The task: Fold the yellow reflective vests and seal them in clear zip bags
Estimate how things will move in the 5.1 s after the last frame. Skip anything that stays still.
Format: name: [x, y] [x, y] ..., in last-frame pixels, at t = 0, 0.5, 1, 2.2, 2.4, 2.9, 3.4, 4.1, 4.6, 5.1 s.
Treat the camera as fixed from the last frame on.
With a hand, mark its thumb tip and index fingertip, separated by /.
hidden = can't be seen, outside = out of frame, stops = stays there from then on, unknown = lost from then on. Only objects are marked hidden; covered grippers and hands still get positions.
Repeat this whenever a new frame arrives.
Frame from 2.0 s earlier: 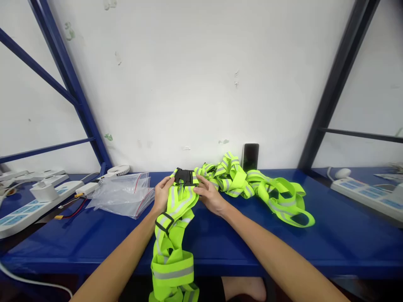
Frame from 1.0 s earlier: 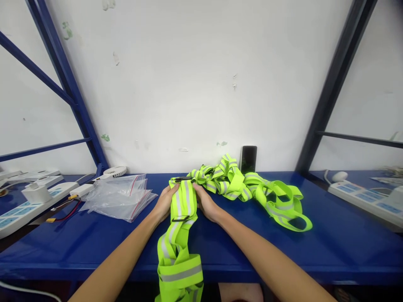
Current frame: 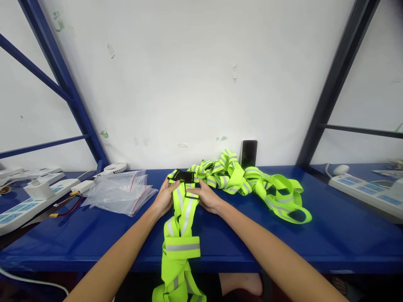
yellow reflective vest: [181, 231] [182, 229] [181, 229] [181, 210] [183, 207] [180, 211] [178, 208] [179, 206] [181, 205] [180, 201]
left hand: [183, 181]/[179, 174] [183, 188]/[183, 177] [185, 182]/[192, 179] [185, 185]/[178, 171] [191, 194]/[193, 186] [191, 198]/[191, 193] [182, 184]/[189, 185] [186, 190]/[191, 186] [189, 196]/[191, 187] [182, 192]/[190, 187]
right hand: [187, 190]/[189, 180] [192, 183]/[194, 182] [195, 183]/[194, 172] [189, 187]/[191, 175] [191, 185]/[194, 169] [198, 185]/[194, 168] [200, 189]/[181, 178] [187, 189]/[192, 173] [188, 186]/[192, 171] [191, 188]/[186, 170]

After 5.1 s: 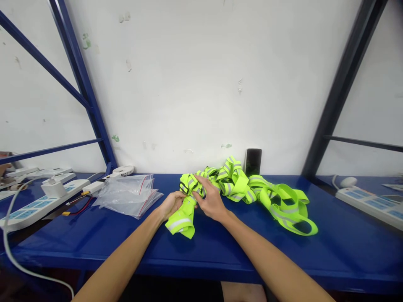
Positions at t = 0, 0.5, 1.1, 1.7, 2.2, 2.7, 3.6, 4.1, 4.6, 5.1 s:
yellow reflective vest: [185, 206] [186, 205] [190, 201] [196, 190] [201, 185] [198, 187] [190, 201] [190, 204] [193, 198] [198, 193]
clear zip bag: [126, 190] [126, 190] [126, 190] [126, 190] [126, 190] [126, 190] [126, 190] [126, 190] [127, 187] [173, 176]
left hand: [188, 197]/[195, 193] [185, 185]/[195, 189] [186, 208]/[189, 181] [190, 196]/[188, 181] [194, 203]/[195, 197] [196, 206]/[197, 203] [192, 191]/[187, 193] [180, 185]/[185, 190] [152, 184]/[148, 170] [182, 188]/[189, 180]
right hand: [196, 193]/[193, 176] [200, 198]/[185, 190] [193, 198]/[190, 185] [196, 190]/[203, 176] [201, 185]/[209, 174] [201, 190]/[201, 178] [183, 206]/[186, 192] [186, 194]/[184, 191] [196, 184]/[194, 186] [204, 179]/[205, 181]

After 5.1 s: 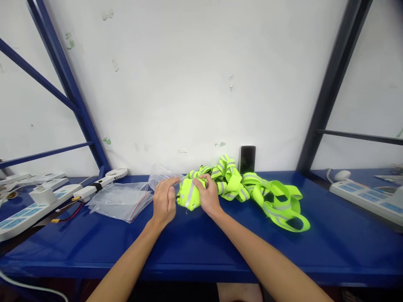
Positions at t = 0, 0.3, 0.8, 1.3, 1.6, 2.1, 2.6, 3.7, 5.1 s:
yellow reflective vest: [190, 193] [196, 187] [191, 191] [193, 192] [191, 197] [191, 198] [190, 199] [189, 196] [192, 187]
clear zip bag: [162, 178] [162, 182] [164, 192] [166, 197] [163, 197] [162, 200] [163, 199] [161, 199] [179, 182]
left hand: [173, 189]/[180, 181] [191, 204]/[190, 180] [186, 201]/[180, 177] [191, 207]/[184, 180] [191, 214]/[186, 183] [194, 214]/[187, 183] [192, 214]/[187, 184] [191, 209]/[184, 181] [189, 199]/[187, 204]
right hand: [195, 179]/[198, 181] [202, 174]/[206, 178] [194, 180]/[199, 181] [194, 180]/[198, 181] [189, 187]/[194, 182] [189, 185]/[194, 184] [189, 188]/[194, 183] [187, 189]/[193, 182] [193, 183]/[196, 178]

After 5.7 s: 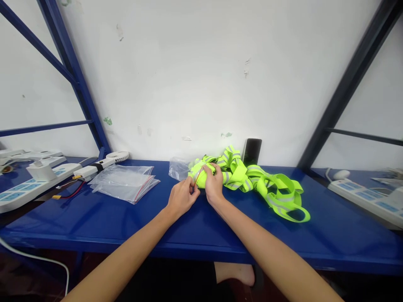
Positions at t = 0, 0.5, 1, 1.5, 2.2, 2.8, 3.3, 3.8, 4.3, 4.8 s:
yellow reflective vest: [200, 174] [199, 174] [195, 179] [194, 185] [196, 184] [196, 190] [186, 181] [182, 186] [179, 186] [175, 183]
clear zip bag: [183, 170] [179, 170] [178, 178] [175, 183] [176, 182] [184, 182] [180, 181] [183, 187] [180, 187] [178, 184]
left hand: [195, 187]/[193, 189] [198, 188]/[198, 192] [198, 193]/[192, 165] [197, 195]/[194, 172] [199, 193]/[197, 171] [201, 199]/[201, 175] [197, 193]/[189, 173] [202, 197]/[202, 182] [174, 179]/[184, 168] [185, 179]/[188, 175]
right hand: [207, 165]/[208, 164] [209, 166]/[210, 164] [201, 168]/[203, 174] [199, 173]/[202, 175] [204, 168]/[200, 165] [205, 167]/[200, 178] [192, 175]/[191, 179] [195, 185]/[201, 184] [189, 183]/[187, 187] [193, 191]/[192, 184]

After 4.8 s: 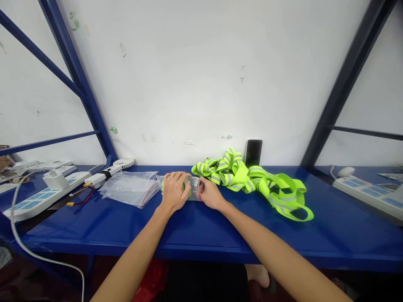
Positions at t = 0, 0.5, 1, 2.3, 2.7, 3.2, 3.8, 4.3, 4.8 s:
left hand: [188, 182]/[192, 178] [193, 169]/[194, 170] [190, 169]/[192, 173] stops
right hand: [197, 194]/[195, 187] [204, 188]/[199, 173] [198, 183]/[198, 182] [193, 185]/[194, 187] stops

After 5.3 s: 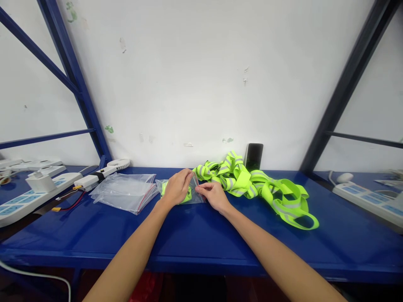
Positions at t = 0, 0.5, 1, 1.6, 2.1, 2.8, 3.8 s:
yellow reflective vest: [178, 193] [179, 193] [179, 193] [179, 193] [182, 192] [181, 190] [169, 180]
clear zip bag: [181, 191] [182, 191] [181, 191] [182, 192] [184, 191] [184, 186] [173, 175]
left hand: [192, 175]/[194, 178] [192, 174]/[194, 178] [192, 176]/[193, 179] [195, 179]/[195, 181] [197, 179]/[197, 182] [182, 167]/[183, 170] [145, 169]/[148, 165]
right hand: [195, 188]/[195, 192] [196, 188]/[196, 192] [195, 188]/[195, 187] [195, 183]/[194, 184] [196, 182]/[197, 187] [202, 187]/[203, 191] [185, 164]/[178, 168]

